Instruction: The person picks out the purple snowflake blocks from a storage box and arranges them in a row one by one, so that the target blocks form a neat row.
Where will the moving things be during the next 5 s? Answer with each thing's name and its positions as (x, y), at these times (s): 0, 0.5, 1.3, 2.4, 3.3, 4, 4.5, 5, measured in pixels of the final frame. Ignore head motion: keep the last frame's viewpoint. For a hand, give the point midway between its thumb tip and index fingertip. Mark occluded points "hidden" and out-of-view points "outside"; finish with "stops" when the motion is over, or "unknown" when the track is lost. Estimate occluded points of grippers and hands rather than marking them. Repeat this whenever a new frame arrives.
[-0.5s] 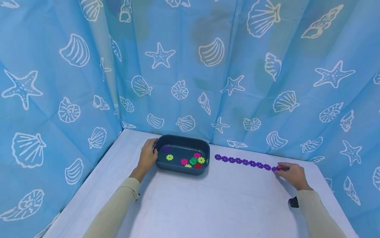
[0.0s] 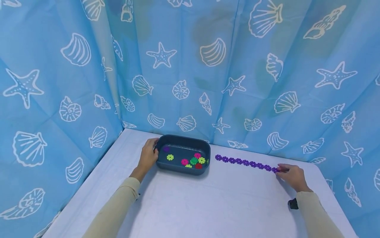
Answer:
purple snowflake block: (166, 149) (166, 149) (166, 149) hidden (181, 154) (180, 154) (180, 148) (193, 140)
right hand: (276, 168) (253, 141) (179, 137) (179, 151) (181, 153) (180, 154) (181, 147) (194, 140)

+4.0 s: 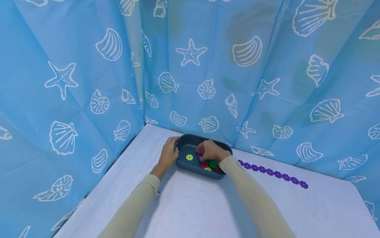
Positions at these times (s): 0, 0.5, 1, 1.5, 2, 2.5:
purple snowflake block: (200, 155) (201, 149) (216, 143) (256, 147) (299, 168) (313, 185)
right hand: (200, 155) (201, 149) (216, 142) (255, 146) (294, 166) (309, 181)

